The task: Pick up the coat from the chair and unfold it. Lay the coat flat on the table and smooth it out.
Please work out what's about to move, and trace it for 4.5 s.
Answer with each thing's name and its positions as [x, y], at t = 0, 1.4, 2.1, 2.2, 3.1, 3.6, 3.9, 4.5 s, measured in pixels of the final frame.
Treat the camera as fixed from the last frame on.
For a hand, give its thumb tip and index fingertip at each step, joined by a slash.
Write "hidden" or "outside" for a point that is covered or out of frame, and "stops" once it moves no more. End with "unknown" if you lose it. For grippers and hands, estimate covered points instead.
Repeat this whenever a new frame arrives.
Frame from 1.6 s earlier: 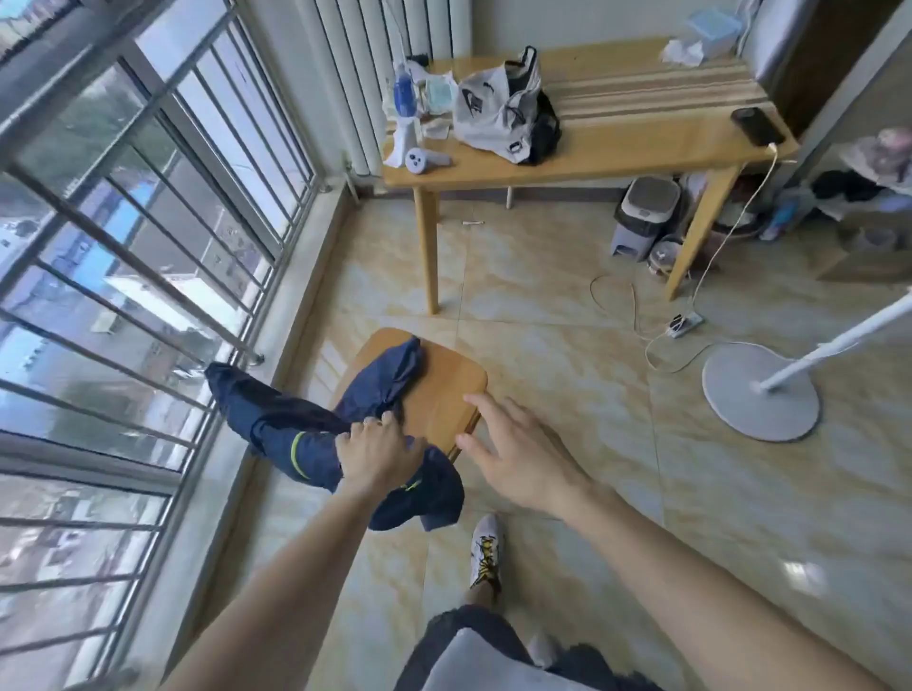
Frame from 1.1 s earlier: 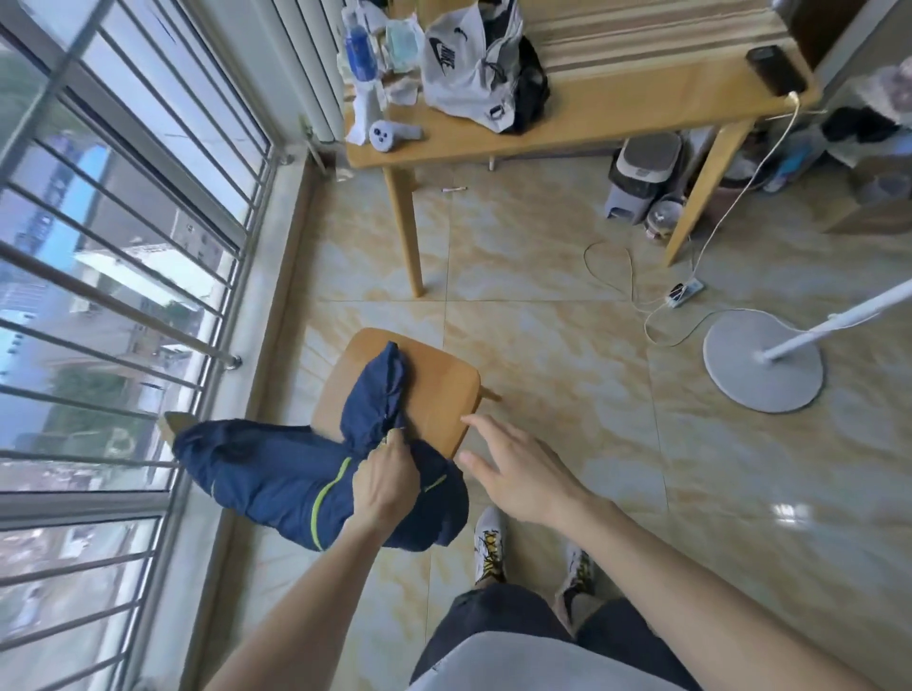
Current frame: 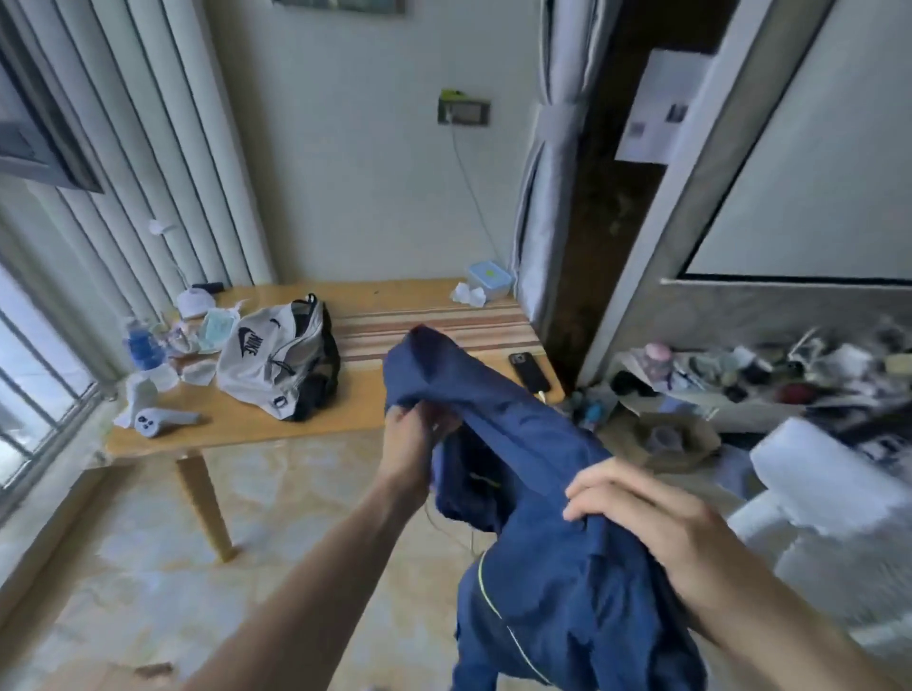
navy hooded coat with yellow zipper: [549, 527] [398, 206] [378, 213] [365, 196] [347, 203] [384, 236] [397, 293] [394, 327]
left hand: [444, 422]/[451, 420] [354, 151]/[363, 174] [338, 129]/[348, 118] [330, 100]/[340, 97] [268, 110]/[257, 89] [293, 181]/[294, 190] [335, 241]/[329, 236] [370, 275]/[354, 290]
right hand: [607, 524]/[570, 528] [449, 120]/[448, 134] [467, 148]/[481, 126] [433, 136]/[479, 81] [429, 94]/[425, 76] [477, 168]/[475, 159] [456, 245]/[460, 238] [408, 270]/[419, 290]

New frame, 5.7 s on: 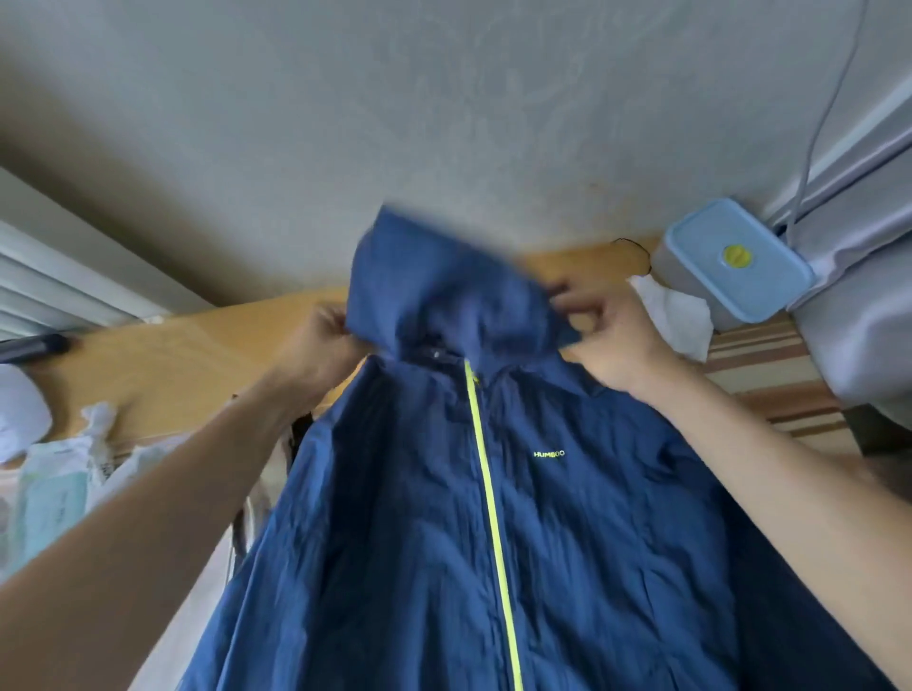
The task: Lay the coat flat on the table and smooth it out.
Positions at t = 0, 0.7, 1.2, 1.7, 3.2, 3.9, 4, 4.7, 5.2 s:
navy hooded coat with yellow zipper: [492, 534] [519, 625] [535, 633] [541, 647] [520, 621] [523, 616] [520, 621] [486, 666] outside
left hand: [387, 350]/[382, 359] [526, 544]/[521, 477] [592, 591]/[577, 519] [414, 503]/[434, 498] [385, 503]/[376, 489] [381, 435]/[371, 476] [393, 440]/[364, 447] outside outside
right hand: [540, 344]/[529, 337] [736, 542]/[788, 493] outside [567, 627]/[526, 625] [735, 372]/[724, 346] [740, 485]/[717, 473] [677, 491]/[650, 452] outside/[145, 680] outside

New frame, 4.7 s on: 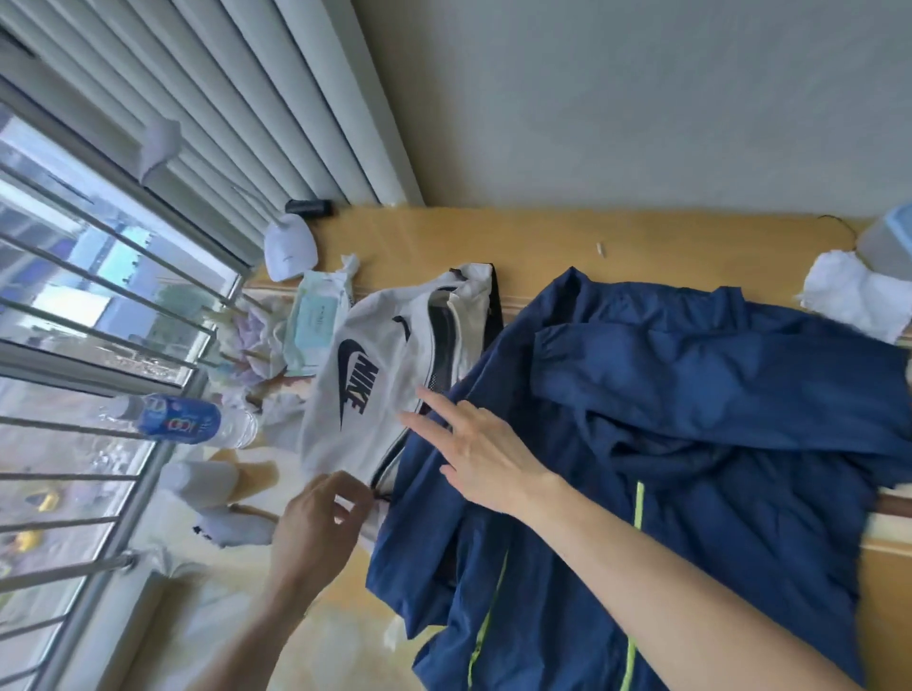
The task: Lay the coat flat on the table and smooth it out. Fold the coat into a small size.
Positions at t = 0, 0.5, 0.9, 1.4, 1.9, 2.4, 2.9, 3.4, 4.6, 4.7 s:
navy hooded coat with yellow zipper: [641, 477] [629, 493] [641, 485] [662, 483] [658, 489] [645, 480] [636, 491] [636, 511] [705, 573] [708, 520]
left hand: [371, 501]/[368, 508] [345, 464]/[346, 482] [512, 388]/[517, 388] [547, 417]/[576, 407] [562, 410]/[562, 395] [488, 341]/[512, 311] [575, 412]/[571, 370] [538, 623]/[543, 566] [495, 679]/[509, 638] [519, 565]/[543, 555]
right hand: [446, 457]/[407, 404] [408, 520]/[382, 428] [779, 436]/[774, 409] [889, 490]/[856, 503] [888, 500]/[885, 480] [894, 396]/[883, 400] [764, 443]/[783, 405] outside/[748, 643] outside outside

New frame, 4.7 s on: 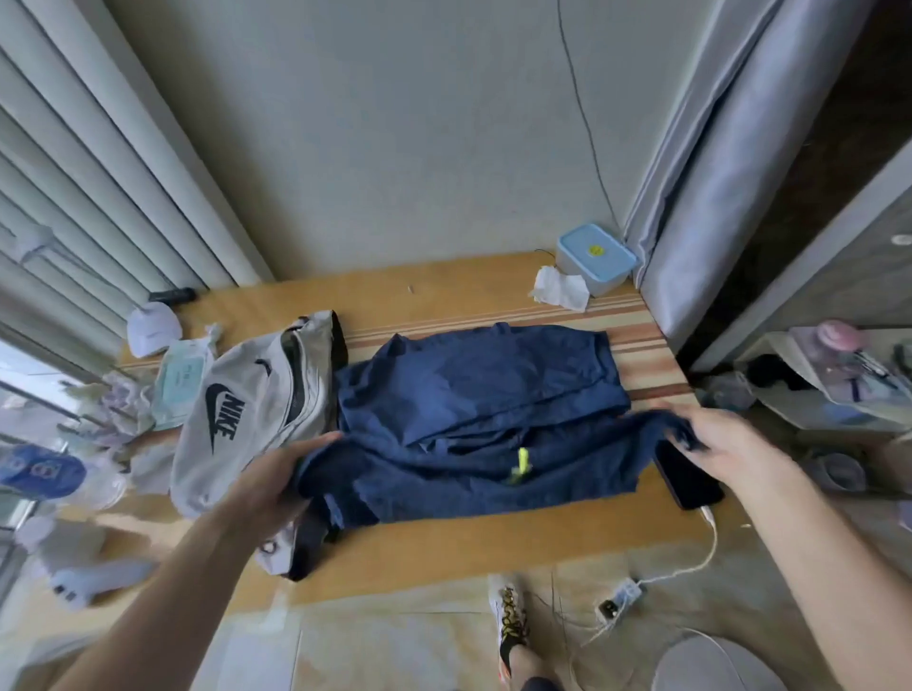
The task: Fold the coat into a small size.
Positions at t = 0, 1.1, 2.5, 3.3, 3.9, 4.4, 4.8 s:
navy hooded coat with yellow zipper: [484, 425] [471, 383] [543, 385] [520, 359] [550, 338] [563, 352] [540, 359]
left hand: [335, 447]/[354, 442] [385, 428]/[371, 459] [482, 433]/[517, 390] [468, 347]/[453, 373] [527, 313]/[535, 336] [566, 371]/[569, 347] [543, 378]/[535, 352]
right hand: [668, 414]/[660, 410] [457, 406]/[465, 379] [556, 406]/[551, 379] [561, 351]/[582, 339] [549, 330]/[528, 337] [574, 372]/[575, 345] [549, 381]/[542, 363]

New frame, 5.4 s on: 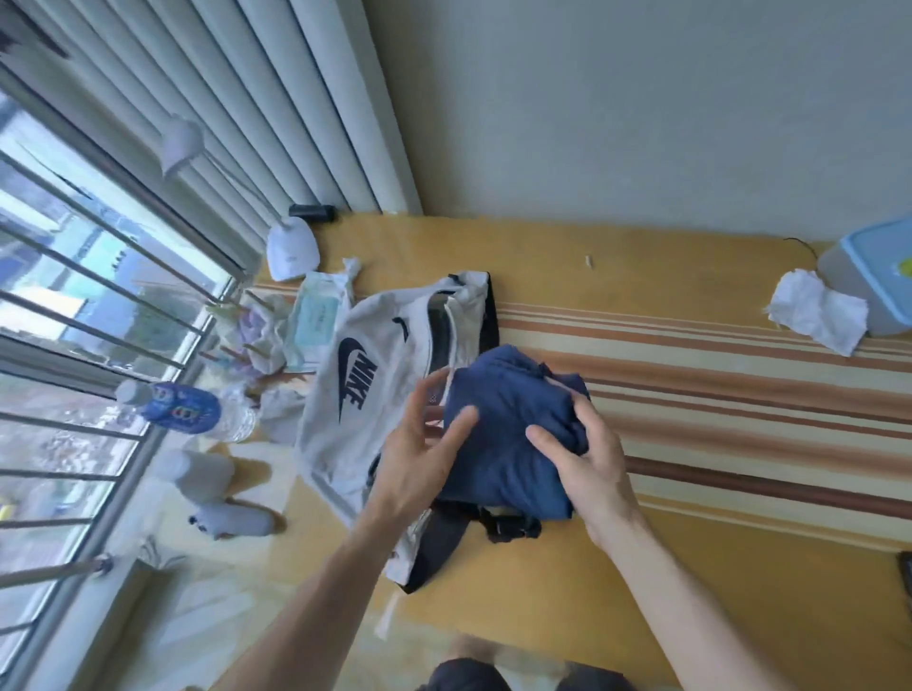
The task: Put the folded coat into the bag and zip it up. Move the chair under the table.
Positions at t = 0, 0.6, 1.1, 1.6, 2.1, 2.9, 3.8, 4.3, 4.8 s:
navy hooded coat with yellow zipper: [510, 430] [415, 389] hidden hidden hidden hidden hidden hidden hidden
light grey Nike waist bag: [392, 392] [384, 400] [378, 406] [379, 402] [377, 407] [383, 427] stops
left hand: [471, 409]/[458, 374] [324, 434]/[341, 392] [337, 445]/[344, 389] [360, 516]/[347, 497] [342, 507]/[326, 515] [344, 524]/[346, 492] outside unknown
right hand: [528, 428]/[544, 382] [427, 378]/[443, 341] [373, 409]/[379, 373] [360, 502]/[375, 520] [404, 308]/[429, 327] [389, 504]/[399, 469] outside outside outside

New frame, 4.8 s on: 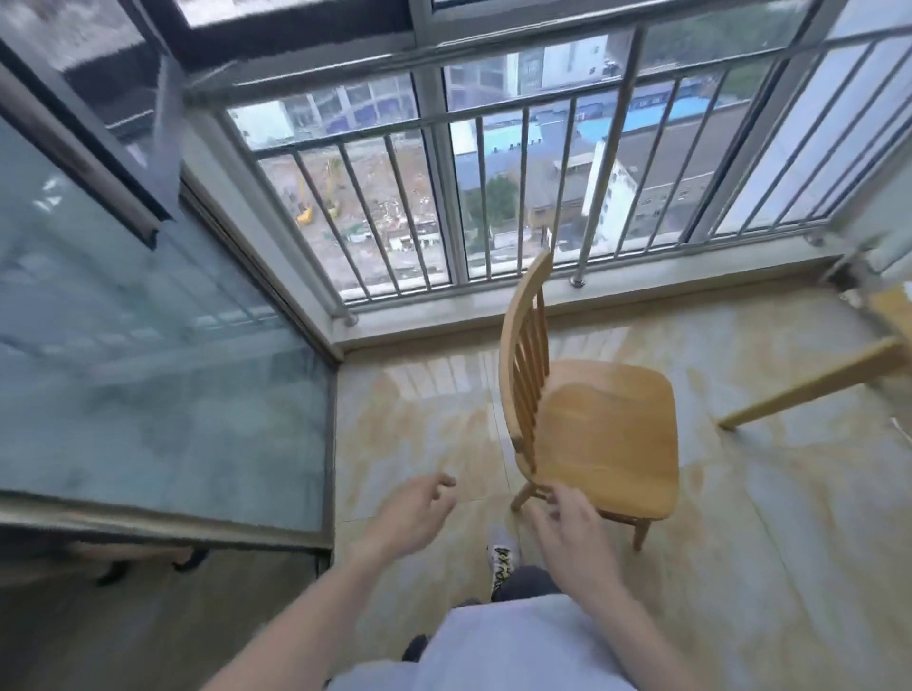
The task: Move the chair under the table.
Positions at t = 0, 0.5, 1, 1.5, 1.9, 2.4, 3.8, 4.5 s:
wooden spindle-back chair: [577, 427] [578, 426] [570, 443] [572, 447] [573, 441] [635, 447] [812, 552] [825, 529]
left hand: [454, 495]/[452, 487] [527, 287]/[528, 275] [526, 291]/[522, 289] [527, 277]/[549, 247] [534, 277]/[537, 278] [694, 276]/[692, 271] outside outside
right hand: [531, 503]/[532, 491] [502, 337]/[531, 322] [504, 336]/[501, 350] [516, 407]/[518, 435] [521, 391]/[528, 394] [711, 402]/[722, 411] outside outside

